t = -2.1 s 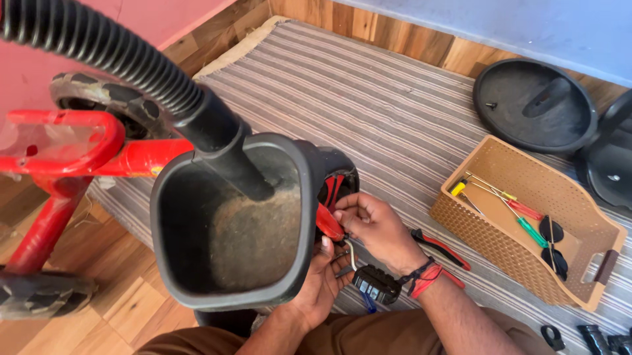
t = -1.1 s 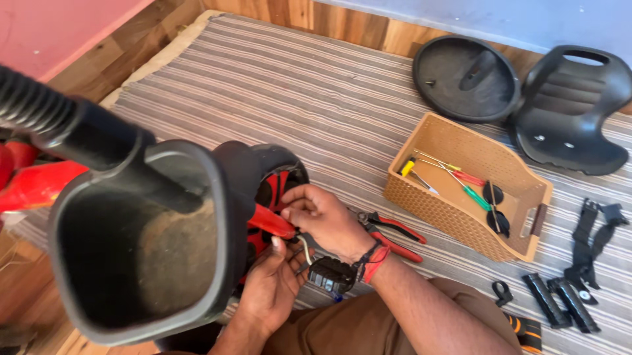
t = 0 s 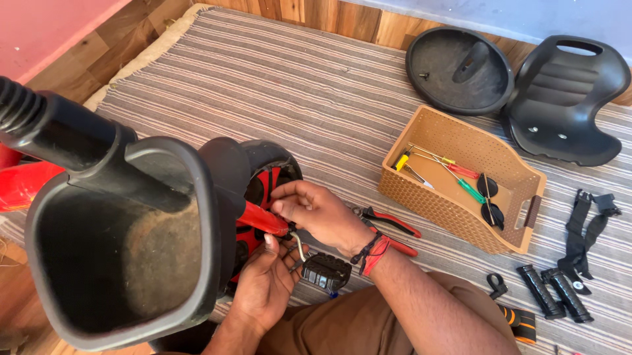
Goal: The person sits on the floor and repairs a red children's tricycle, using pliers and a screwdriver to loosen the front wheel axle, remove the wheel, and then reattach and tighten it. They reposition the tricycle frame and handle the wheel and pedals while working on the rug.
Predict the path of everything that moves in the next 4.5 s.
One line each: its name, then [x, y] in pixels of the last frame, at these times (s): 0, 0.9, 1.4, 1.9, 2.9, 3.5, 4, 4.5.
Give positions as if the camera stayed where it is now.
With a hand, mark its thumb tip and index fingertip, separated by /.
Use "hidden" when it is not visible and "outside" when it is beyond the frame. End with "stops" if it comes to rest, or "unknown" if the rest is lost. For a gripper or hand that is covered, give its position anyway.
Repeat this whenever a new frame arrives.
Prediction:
right hand: [280, 208]/[274, 198] [277, 211]/[273, 212] [278, 212]/[271, 212] [280, 208]/[271, 209] [278, 208]/[269, 210] [279, 207]/[274, 211] [278, 211]/[270, 210] [278, 210]/[269, 206]

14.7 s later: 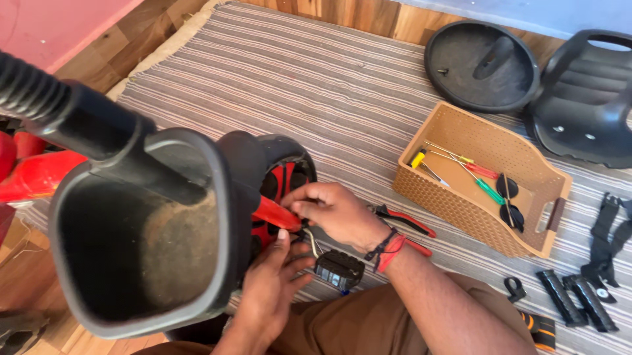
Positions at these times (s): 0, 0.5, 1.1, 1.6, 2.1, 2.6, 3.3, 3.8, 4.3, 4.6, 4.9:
red children's tricycle: [128, 207] [117, 202] [115, 199] [118, 202] [115, 205] [112, 206] [121, 209] [122, 204] [115, 202] [143, 190] [153, 173]
thin metal bolt: hidden [279, 234] [289, 210] [288, 212] [287, 214] [286, 216] hidden hidden [272, 247] [286, 233] [294, 253]
left hand: [282, 234]/[299, 236] [280, 241]/[279, 231] [278, 237]/[280, 236] [278, 240]/[279, 235] [278, 239]/[278, 236] [276, 240]/[278, 234] [280, 242]/[282, 235] [270, 244]/[280, 240] [264, 258]/[276, 251] [278, 244]/[289, 238] [287, 265]/[296, 263]
right hand: [294, 206]/[285, 204] [290, 211]/[279, 202] [290, 206]/[283, 201] [290, 207]/[286, 206] [293, 215]/[290, 212] [298, 215]/[291, 211] [295, 214]/[293, 211] [298, 231]/[294, 221] [304, 258]/[302, 242] [321, 290]/[307, 262] [328, 256]/[310, 234]

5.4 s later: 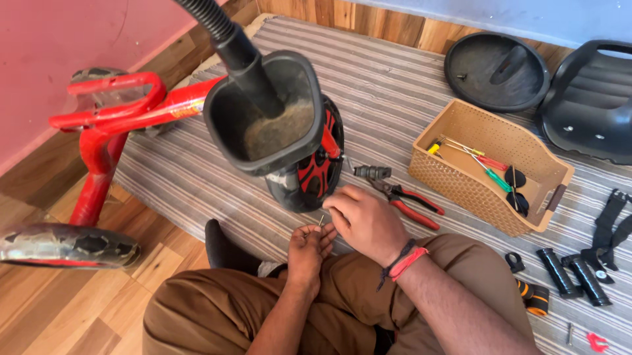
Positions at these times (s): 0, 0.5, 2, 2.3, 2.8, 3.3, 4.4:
thin metal bolt: [322, 220] [325, 231] [324, 226] [323, 229] stops
small metal nut: hidden [342, 220] [331, 215] [328, 225] [325, 229] stops
right hand: [337, 210]/[334, 202] [346, 223]/[338, 217] [332, 217]/[333, 213] [331, 224]/[327, 221] [329, 229]/[326, 224] [328, 228]/[328, 223] [323, 225]/[332, 232]

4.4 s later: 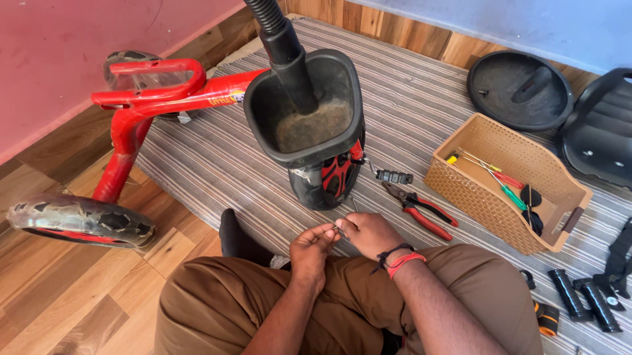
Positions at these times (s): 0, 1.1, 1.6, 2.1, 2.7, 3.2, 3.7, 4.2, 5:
right hand: [339, 221]/[346, 230] [339, 221]/[349, 226] [343, 228]/[337, 221] [338, 216]/[348, 231] [340, 223]/[348, 233] [337, 221]/[346, 227] stops

